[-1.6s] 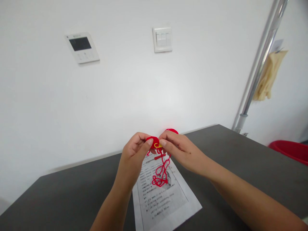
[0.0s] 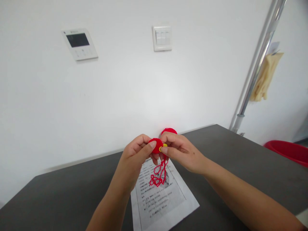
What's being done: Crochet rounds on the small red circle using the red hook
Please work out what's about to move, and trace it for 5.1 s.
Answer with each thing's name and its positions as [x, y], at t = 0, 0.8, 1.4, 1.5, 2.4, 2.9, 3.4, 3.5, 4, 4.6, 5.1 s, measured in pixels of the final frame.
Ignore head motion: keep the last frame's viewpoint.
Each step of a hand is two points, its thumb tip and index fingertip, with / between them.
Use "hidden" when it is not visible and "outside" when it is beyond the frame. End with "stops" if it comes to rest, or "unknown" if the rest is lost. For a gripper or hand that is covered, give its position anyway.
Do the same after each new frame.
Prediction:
small red crocheted circle with yellow stitch marker: [155, 146] [155, 145] [156, 145] [156, 146] [159, 147] [159, 147] [160, 149] stops
left hand: [160, 142]/[156, 149] [161, 142]/[156, 149] [159, 143]/[156, 150] [158, 143]/[156, 150] [158, 143]/[157, 151] [158, 143]/[157, 152] [160, 145]/[157, 153] [160, 146]/[157, 153] [161, 146]/[159, 154] [160, 147]/[160, 154] [158, 147]/[158, 152]
right hand: [157, 148]/[163, 154] [159, 147]/[163, 153] [161, 145]/[165, 154] stops

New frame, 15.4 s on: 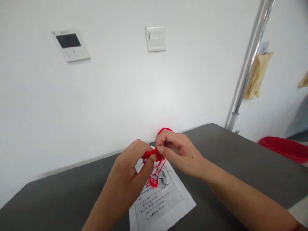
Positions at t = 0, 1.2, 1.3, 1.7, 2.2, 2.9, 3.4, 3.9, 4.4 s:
left hand: [151, 154]/[154, 164] [151, 152]/[153, 161] [151, 152]/[153, 162] [151, 153]/[154, 163] [151, 153]/[153, 164] [149, 152]/[153, 154] [149, 152]/[155, 154] [149, 151]/[153, 154] [150, 149]/[152, 150]

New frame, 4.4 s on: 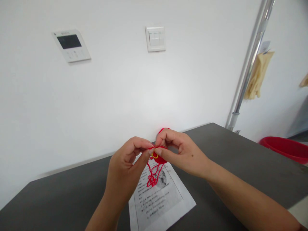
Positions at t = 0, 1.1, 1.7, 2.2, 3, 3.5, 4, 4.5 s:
small red crocheted circle with yellow stitch marker: [159, 156] [153, 150] [154, 156] [153, 155] [154, 156] [155, 152] stops
left hand: [150, 148]/[152, 149] [151, 144]/[150, 147] [154, 157]/[152, 151] [154, 157]/[152, 151] [154, 157]/[152, 150] [154, 156]/[152, 150] [155, 153]/[153, 148] [157, 153]/[155, 148]
right hand: [155, 151]/[159, 152] [147, 146]/[150, 148] [151, 151]/[151, 148] [151, 154]/[152, 149] [153, 154]/[154, 149] [155, 151]/[156, 146] unknown

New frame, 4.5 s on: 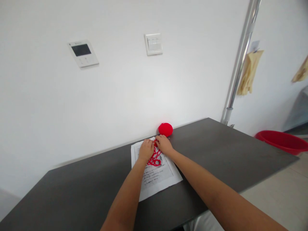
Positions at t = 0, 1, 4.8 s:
small red crocheted circle with yellow stitch marker: [155, 143] [156, 139] [153, 137]
left hand: [157, 144]/[156, 140] [157, 137]/[156, 135] [172, 139]/[172, 136]
right hand: [154, 141]/[155, 138] [154, 138]/[155, 135] [150, 136]/[150, 133]

